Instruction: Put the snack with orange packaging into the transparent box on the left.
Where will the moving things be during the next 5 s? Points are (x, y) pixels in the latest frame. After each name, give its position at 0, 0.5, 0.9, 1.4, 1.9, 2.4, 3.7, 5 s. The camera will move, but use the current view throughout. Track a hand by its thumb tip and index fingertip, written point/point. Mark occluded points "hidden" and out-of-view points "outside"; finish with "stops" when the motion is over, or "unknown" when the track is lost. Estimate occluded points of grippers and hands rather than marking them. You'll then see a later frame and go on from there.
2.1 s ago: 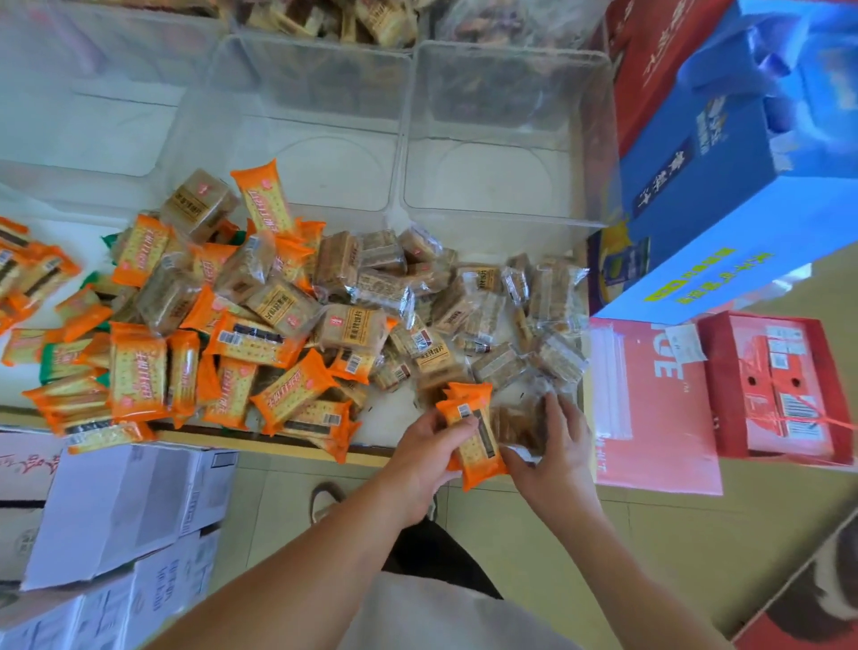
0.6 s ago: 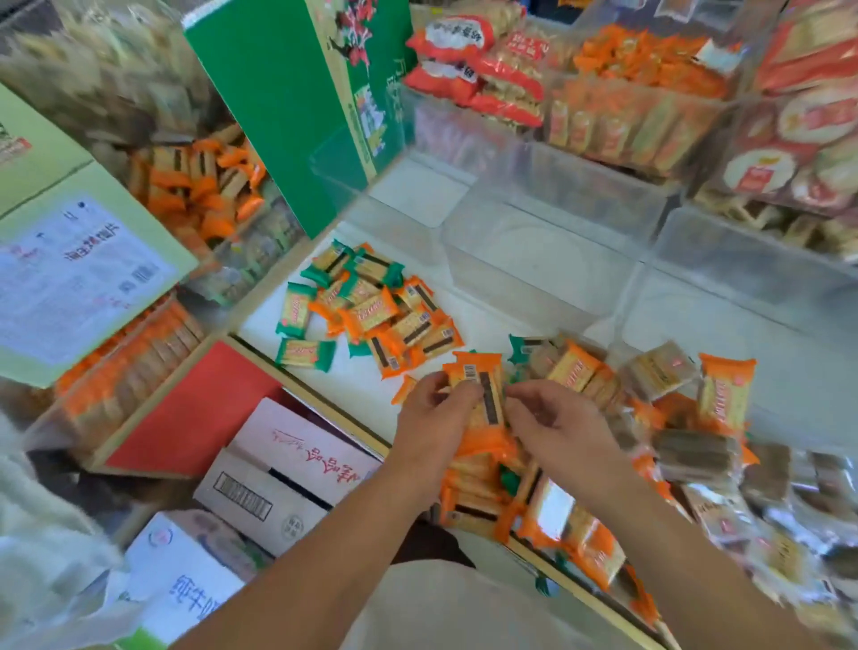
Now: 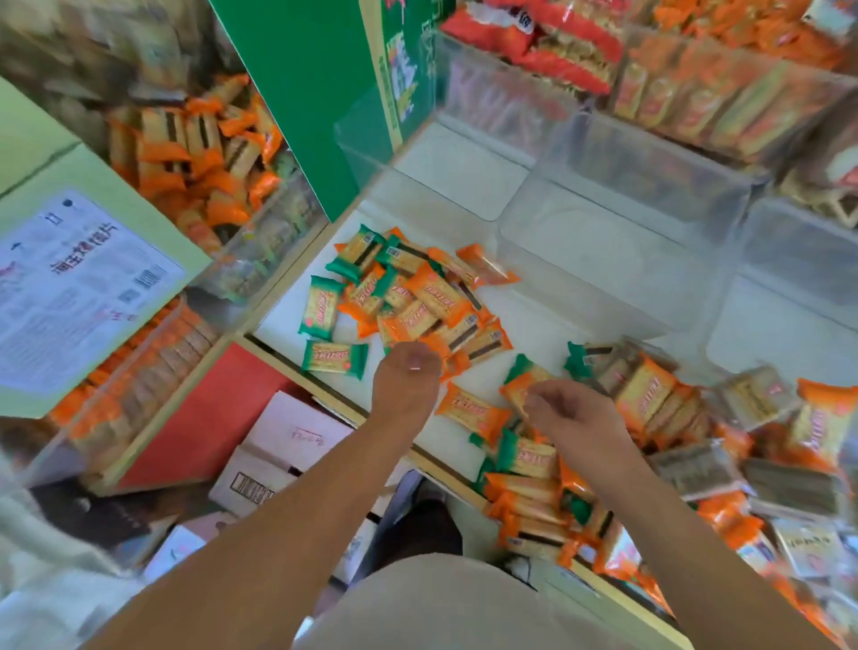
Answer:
stack of orange snack packets: (530, 516) (532, 518) (530, 510) (445, 369) (418, 282) (418, 282) hidden hidden
orange snack packet: (526, 393) (526, 393) (526, 393) (532, 387) (514, 380) (463, 280) (434, 313) (434, 313)
orange snack packet: (472, 411) (472, 411) (472, 411) (472, 411) (472, 411) (457, 409) (417, 390) (373, 373)
green snack packet: (528, 456) (528, 456) (528, 456) (528, 456) (528, 456) (528, 456) (449, 392) (327, 273)
bunch of green snack packets: hidden hidden hidden (507, 488) (507, 488) (507, 488) (507, 488) (513, 464)
left hand: (438, 357)/(438, 351) (552, 559)/(489, 480) (548, 554)/(507, 490) (453, 379)/(423, 382) (425, 319)/(401, 324) (429, 393)/(429, 391) (450, 395)/(424, 390) (510, 511)/(499, 418)
right hand: (530, 394)/(525, 391) (553, 595)/(552, 521) (573, 530)/(572, 492) (529, 413)/(545, 391) (498, 387)/(521, 367) (445, 247)/(465, 250) (521, 459)/(520, 408) (559, 435)/(557, 427)

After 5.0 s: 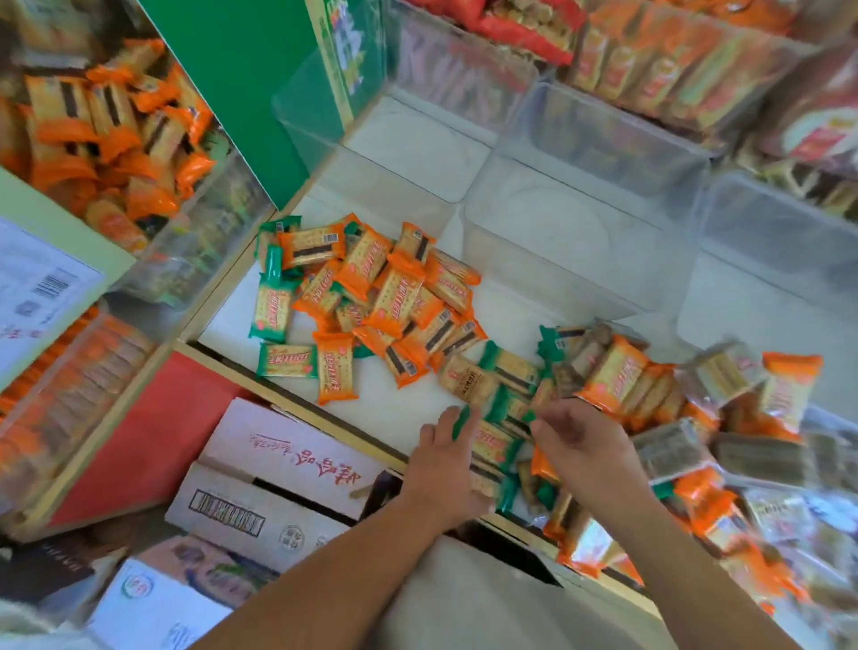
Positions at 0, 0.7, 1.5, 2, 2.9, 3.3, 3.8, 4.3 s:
bunch of green snack packets: (491, 453) (486, 458) (537, 450) (538, 443) (474, 420) (468, 384) (449, 373) (260, 293)
bunch of orange snack packets: (563, 503) (583, 503) (579, 494) (597, 499) (540, 455) (563, 420) (534, 370) (402, 278)
left hand: (490, 501)/(473, 406) (491, 484)/(474, 416) (552, 456)/(522, 413) (581, 477)/(535, 423) (477, 445)/(466, 424) (478, 413)/(460, 400) (472, 399)/(448, 390) (283, 310)/(271, 313)
right hand: (537, 422)/(534, 414) (565, 513)/(620, 498) (566, 479)/(599, 457) (615, 478)/(617, 456) (546, 482)/(538, 425) (561, 386)/(590, 361) (532, 348)/(561, 326) (400, 255)/(429, 236)

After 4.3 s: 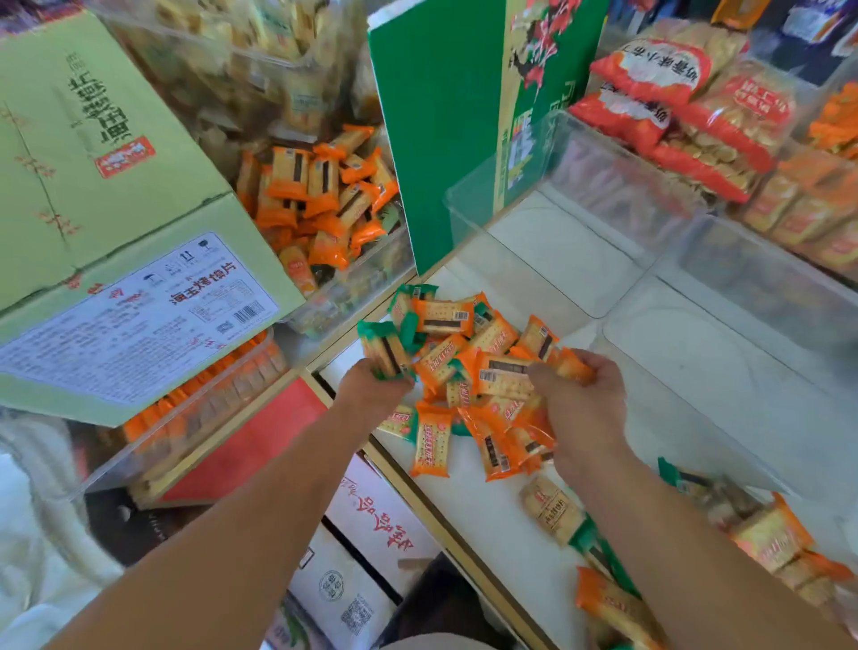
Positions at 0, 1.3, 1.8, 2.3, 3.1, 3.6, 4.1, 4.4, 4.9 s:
bunch of green snack packets: (385, 348) (349, 361) stops
bunch of orange snack packets: (523, 375) (474, 334) stops
left hand: (406, 375)/(393, 374) outside outside outside outside outside outside outside outside
right hand: (536, 361)/(569, 350) outside outside outside outside outside outside outside outside

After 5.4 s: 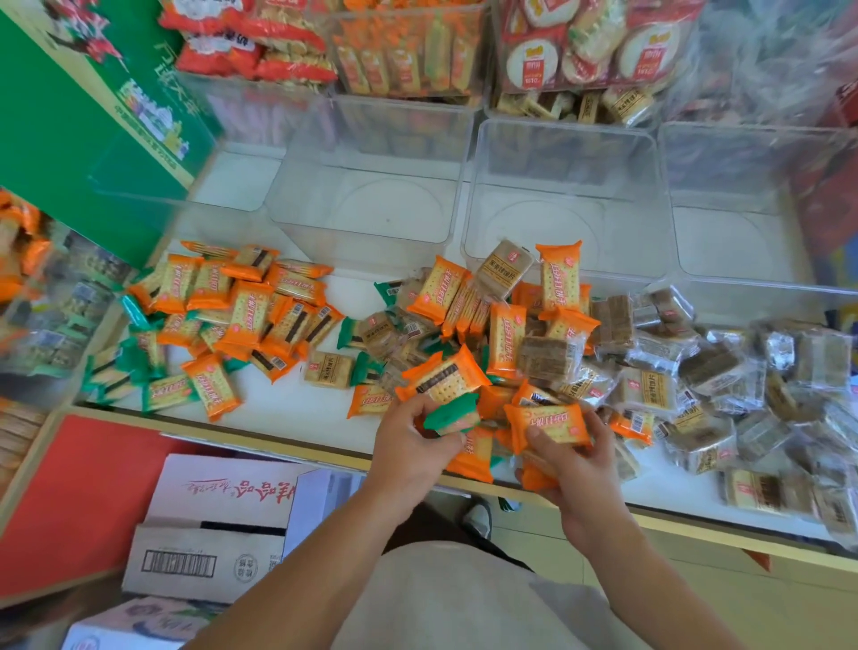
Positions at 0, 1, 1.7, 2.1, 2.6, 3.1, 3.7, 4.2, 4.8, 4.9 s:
green snack packet: (452, 413) (403, 369) (100, 256) hidden hidden hidden hidden hidden hidden hidden
bunch of orange snack packets: (547, 425) (500, 394) (236, 275) (208, 263) (160, 251) (156, 260) stops
pair of orange snack packets: (442, 378) (399, 342) (42, 253) (75, 248) (63, 271) hidden hidden hidden hidden hidden
left hand: (467, 433)/(450, 409) (417, 403)/(404, 375) (130, 281)/(102, 272) (133, 293)/(118, 273) (117, 320)/(105, 299) (281, 335)/(282, 307) (483, 394)/(485, 379) (507, 295)/(435, 250) (501, 327)/(459, 273) (504, 327)/(445, 269)
right hand: (528, 435)/(577, 406) (485, 400)/(526, 365) (198, 270)/(217, 233) (163, 254)/(182, 216) (116, 239)/(143, 189) (281, 323)/(290, 315) (589, 424)/(586, 412) (538, 239)/(569, 252) (547, 268)/(562, 238) (565, 261)/(575, 242)

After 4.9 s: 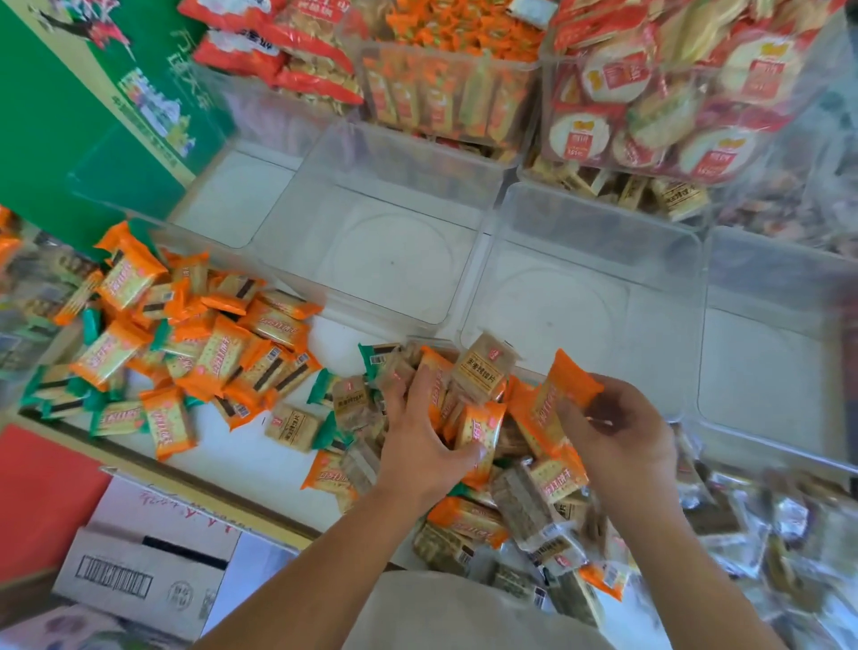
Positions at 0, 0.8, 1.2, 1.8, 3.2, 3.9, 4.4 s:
stack of orange snack packets: (437, 386) (431, 404) (435, 388) (431, 420) (178, 288) hidden hidden
orange snack packet: (562, 394) (478, 437) (476, 416) (476, 447) (219, 320) (210, 349) (210, 349)
left hand: (484, 445)/(433, 361) (440, 426)/(414, 394) (464, 423)/(427, 361) (432, 437)/(426, 407) (176, 318)/(111, 269) (258, 417)/(259, 393) (387, 482)/(353, 431)
right hand: (565, 402)/(582, 381) (480, 423)/(492, 432) (477, 391)/(477, 386) (478, 425)/(473, 411) (202, 295)/(216, 297) (274, 364)/(279, 367) (362, 382)/(355, 377)

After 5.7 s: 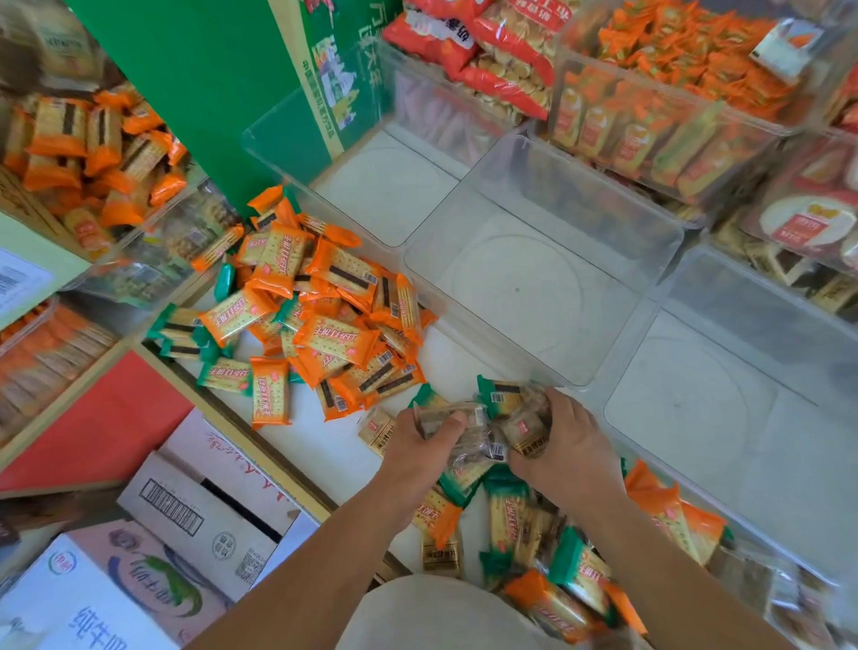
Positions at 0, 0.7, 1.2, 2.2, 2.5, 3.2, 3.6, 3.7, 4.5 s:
bunch of clear-wrapped brown snacks: (453, 429) (441, 452) (424, 452) outside outside outside outside outside outside
bunch of clear-wrapped brown snacks: (524, 426) (508, 434) (501, 433) outside outside outside outside outside hidden
left hand: (464, 411)/(444, 413) (464, 451)/(426, 429) (451, 457)/(407, 421) outside/(601, 615) outside outside outside outside outside
right hand: (505, 448)/(546, 385) (489, 470)/(515, 389) (490, 460)/(509, 380) outside outside outside outside outside outside

